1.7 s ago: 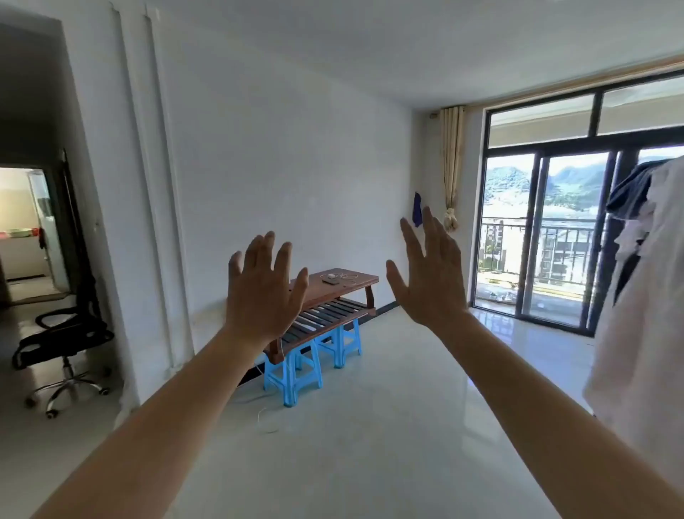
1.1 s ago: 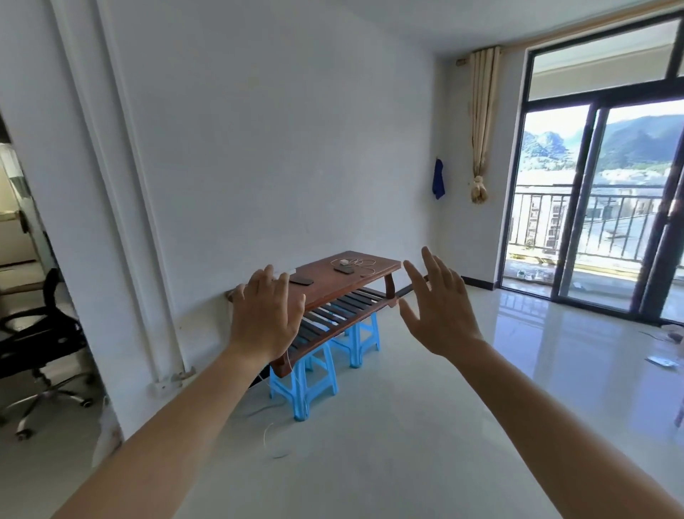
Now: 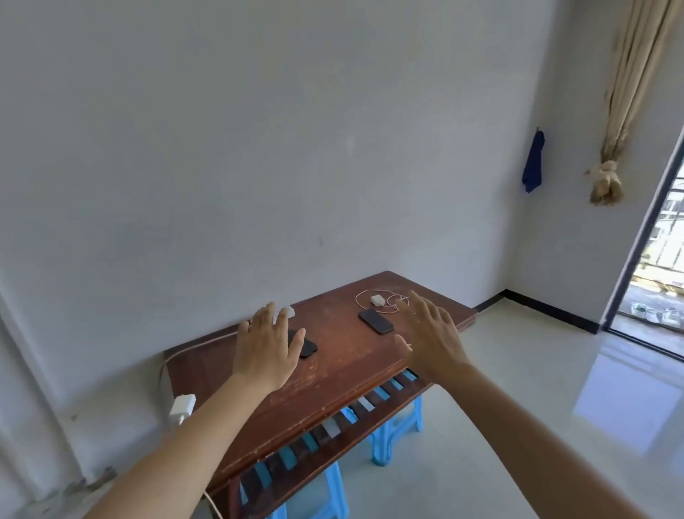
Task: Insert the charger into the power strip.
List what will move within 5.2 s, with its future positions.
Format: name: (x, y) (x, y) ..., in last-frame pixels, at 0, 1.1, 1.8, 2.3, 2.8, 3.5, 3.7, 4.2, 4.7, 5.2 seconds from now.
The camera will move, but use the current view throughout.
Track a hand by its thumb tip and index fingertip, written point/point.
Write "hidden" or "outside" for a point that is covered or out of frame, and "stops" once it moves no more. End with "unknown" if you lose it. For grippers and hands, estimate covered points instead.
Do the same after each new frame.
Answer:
white charger adapter: (183, 407) (183, 407) (222, 352) (272, 314) (271, 312) (262, 315) (264, 315) (267, 315) (262, 316) (267, 313)
white charging cable: (212, 503) (212, 503) hidden hidden (212, 368) hidden hidden hidden hidden hidden
left hand: (301, 330)/(285, 318) (199, 404)/(167, 403) (227, 360)/(213, 347) (264, 313)/(258, 320) (268, 308)/(264, 311) (258, 311)/(253, 314) (262, 312)/(255, 313) (265, 314)/(261, 315) (260, 314)/(254, 315) (268, 309)/(261, 312)
right hand: (397, 343)/(400, 305) (248, 367)/(240, 355) (232, 345)/(231, 353) (277, 312)/(272, 314) (275, 314)/(270, 316) (282, 320)/(277, 310) stops

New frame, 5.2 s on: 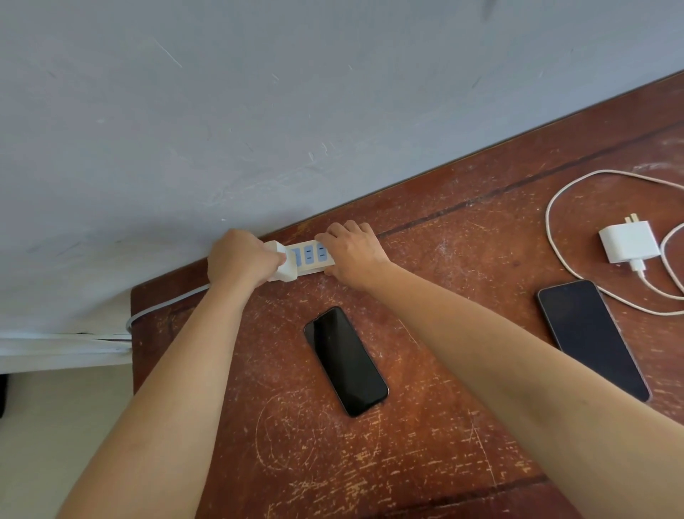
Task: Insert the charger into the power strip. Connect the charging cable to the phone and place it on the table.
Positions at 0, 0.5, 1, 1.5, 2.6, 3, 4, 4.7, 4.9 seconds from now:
white charging cable: hidden (187, 365) (104, 428) (104, 428) outside outside (321, 431) (357, 399) (380, 508)
left hand: (282, 258)/(269, 256) (290, 259)/(272, 257) (236, 295)/(208, 271) (145, 454)/(119, 438) outside outside (286, 470)/outside (324, 375)/(277, 377) (381, 352)/(304, 353)
right hand: (326, 265)/(321, 233) (326, 268)/(320, 229) (327, 317)/(332, 299) (139, 444)/(182, 386) outside (295, 482)/(306, 453) (484, 381)/(464, 388) (537, 345)/(512, 342) (513, 376)/(493, 374)

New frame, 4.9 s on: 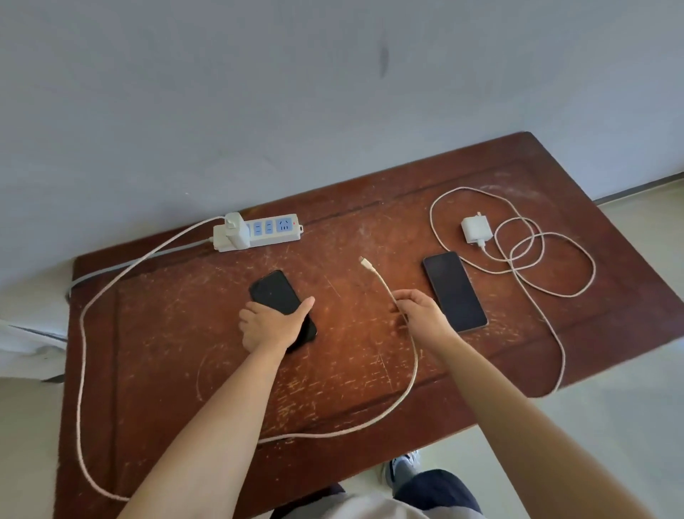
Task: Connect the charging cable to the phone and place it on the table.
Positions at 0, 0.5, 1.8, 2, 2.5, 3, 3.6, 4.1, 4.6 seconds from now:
black smartphone: (282, 305) (274, 303) (235, 246) (237, 249) (241, 248) (245, 254) (254, 255) (258, 263) (266, 261)
white charging cable: (305, 436) (298, 489) (301, 507) (289, 509) (279, 515) (276, 518) stops
left hand: (311, 298)/(247, 307) (299, 292)/(274, 304) (202, 225)/(241, 205) (205, 219)/(241, 204) (200, 212)/(248, 201) (182, 221)/(263, 214) (190, 218)/(270, 213) (193, 225)/(271, 222) (206, 223)/(275, 218)
right hand: (401, 301)/(388, 300) (370, 294)/(365, 308) (306, 307)/(302, 309) (308, 306)/(303, 299) (307, 307)/(305, 298) (306, 318)/(303, 308) (309, 305)/(310, 288) (321, 298)/(306, 304) (325, 302)/(308, 312)

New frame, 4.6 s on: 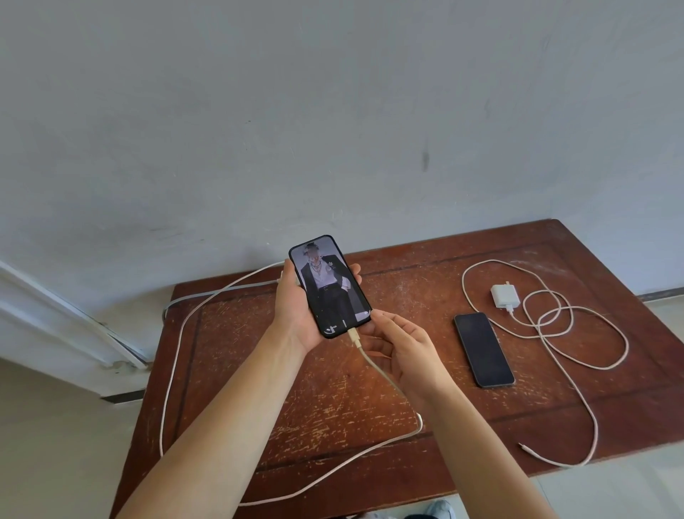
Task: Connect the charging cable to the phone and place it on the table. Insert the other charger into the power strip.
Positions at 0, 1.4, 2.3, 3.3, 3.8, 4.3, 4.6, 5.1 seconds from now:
black smartphone: (330, 287) (338, 312) (333, 329) (344, 343) stops
white charging cable: (315, 482) (299, 500) (399, 494) (407, 507) (389, 465) stops
left hand: (296, 256)/(339, 260) (323, 300)/(336, 297) (321, 321)/(329, 322) (324, 324)/(336, 334) (316, 330)/(317, 340) (399, 335)/(384, 316) (483, 358)/(456, 332) (446, 334)/(433, 316)
right hand: (371, 313)/(358, 321) (383, 369)/(376, 374) (369, 399)/(384, 423) (338, 378)/(370, 345) (354, 378)/(378, 343) (478, 375)/(491, 346) (566, 388)/(569, 361) (504, 309)/(525, 293)

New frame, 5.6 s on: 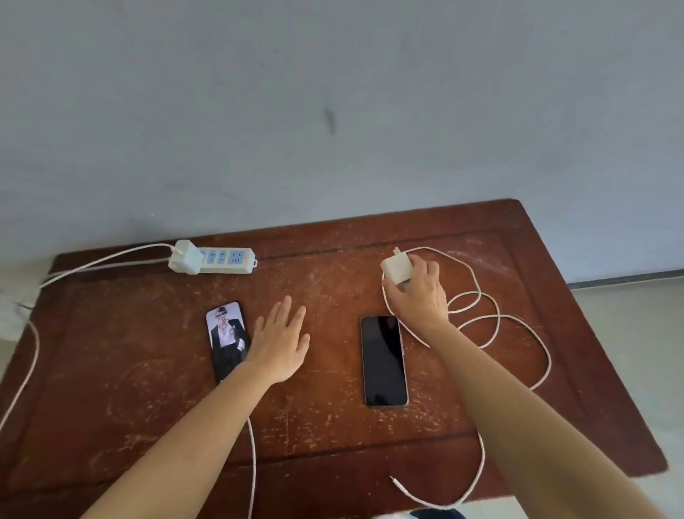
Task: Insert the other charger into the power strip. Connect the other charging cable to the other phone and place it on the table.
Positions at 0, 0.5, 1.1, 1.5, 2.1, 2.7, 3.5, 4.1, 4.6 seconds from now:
white charger adapter: (397, 268) (287, 268) (263, 265) (256, 266) (247, 263) (241, 253) stops
white charging cable: (476, 316) (458, 332) (434, 337) (430, 332) (420, 324) (344, 226) (425, 311) (461, 348) (461, 348)
left hand: (308, 331)/(301, 303) (213, 332)/(189, 301) (193, 264)/(184, 252) (197, 262)/(185, 250) (198, 264)/(184, 247) (200, 270)/(187, 253) (196, 302)/(193, 268) (289, 321)/(285, 296) (422, 358)/(357, 328)
right hand: (386, 279)/(408, 260) (291, 287)/(292, 258) (271, 277)/(271, 251) (264, 273)/(258, 252) (257, 269)/(250, 250) (241, 254)/(229, 238) (235, 261)/(229, 243) (392, 339)/(396, 317) (436, 423)/(437, 422)

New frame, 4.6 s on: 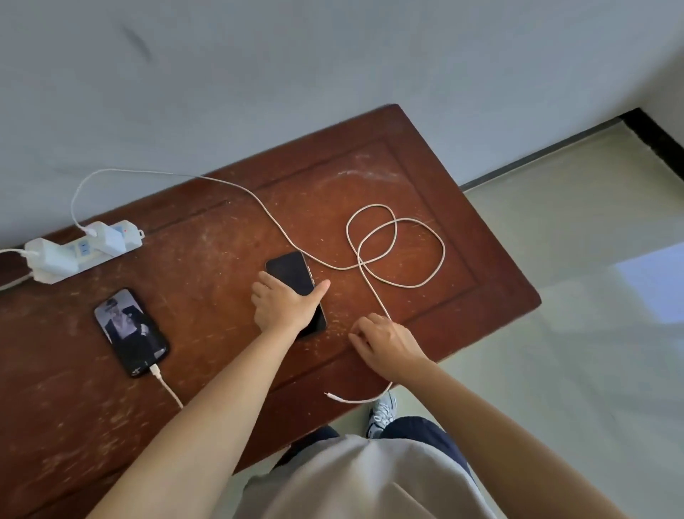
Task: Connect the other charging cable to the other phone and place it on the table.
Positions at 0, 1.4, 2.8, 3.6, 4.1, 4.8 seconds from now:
dark smartphone with gray edge: (296, 289) (94, 274) (98, 251) (121, 265) (131, 281) (113, 306)
white charging cable: (362, 262) (318, 269) (322, 303) (324, 301) (342, 278) (339, 290)
left hand: (326, 280)/(260, 274) (83, 258)/(113, 235) (56, 238)/(155, 205) (81, 248)/(169, 219) (88, 251)/(165, 231) (85, 264)/(158, 243)
right hand: (352, 333)/(355, 332) (238, 281)/(224, 293) (174, 329)/(176, 349) (187, 325)/(183, 338) (227, 295)/(212, 314) (229, 320)/(214, 322)

